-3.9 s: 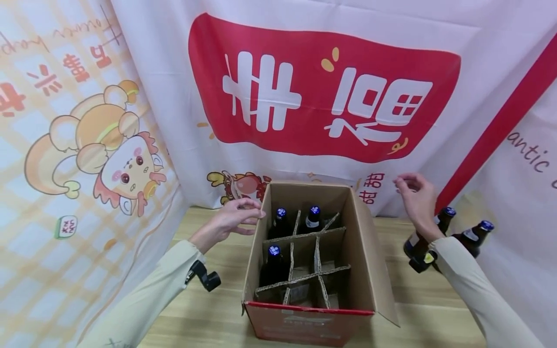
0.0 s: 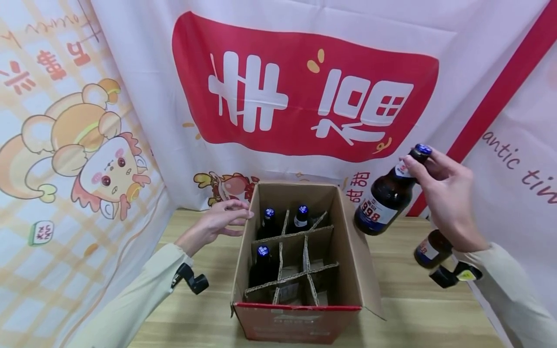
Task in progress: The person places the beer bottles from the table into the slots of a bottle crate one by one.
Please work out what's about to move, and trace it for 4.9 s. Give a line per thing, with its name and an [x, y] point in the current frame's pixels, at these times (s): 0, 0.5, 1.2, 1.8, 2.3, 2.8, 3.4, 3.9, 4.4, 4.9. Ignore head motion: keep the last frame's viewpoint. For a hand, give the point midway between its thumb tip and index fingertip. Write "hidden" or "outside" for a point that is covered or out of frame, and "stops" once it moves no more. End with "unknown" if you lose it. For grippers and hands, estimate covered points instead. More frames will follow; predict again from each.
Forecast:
brown beer bottle with blue cap: [388, 195] [353, 191] [320, 226] [321, 228] [321, 231] [320, 243] [321, 250] stops
right hand: [405, 153] [366, 143] [309, 193] [310, 197] [312, 201] [314, 222] [318, 240] [315, 212] [358, 185] [411, 190]

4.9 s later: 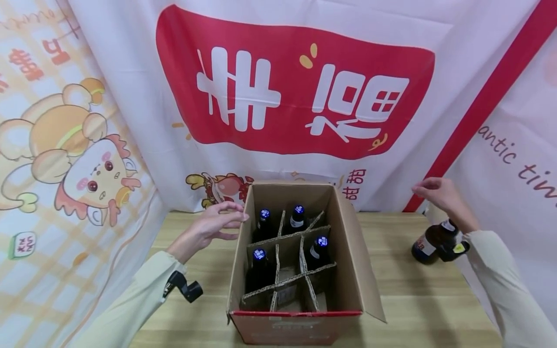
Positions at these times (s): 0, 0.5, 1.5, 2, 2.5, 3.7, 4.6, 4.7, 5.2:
brown beer bottle with blue cap: [436, 241] [436, 241] [429, 237] [422, 237] [407, 236] [402, 215] [372, 189] [362, 196] [315, 242]
right hand: [408, 187] [451, 201] [438, 214] [432, 214] [422, 207] [417, 170] [398, 131] [385, 135] [316, 189]

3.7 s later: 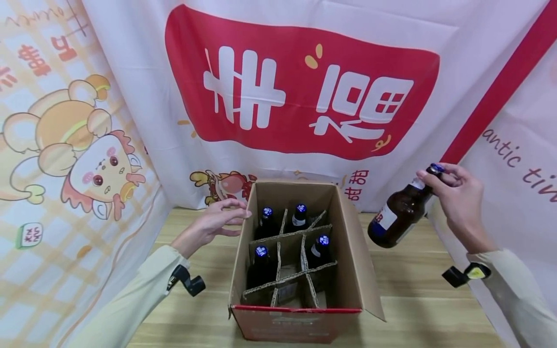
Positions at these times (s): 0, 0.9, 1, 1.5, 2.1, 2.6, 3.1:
brown beer bottle with blue cap: [402, 210] [376, 184] [366, 190] [318, 236] [295, 266] [294, 279] [292, 288]
right hand: [420, 171] [401, 132] [388, 135] [318, 187] [285, 223] [277, 253] [275, 274]

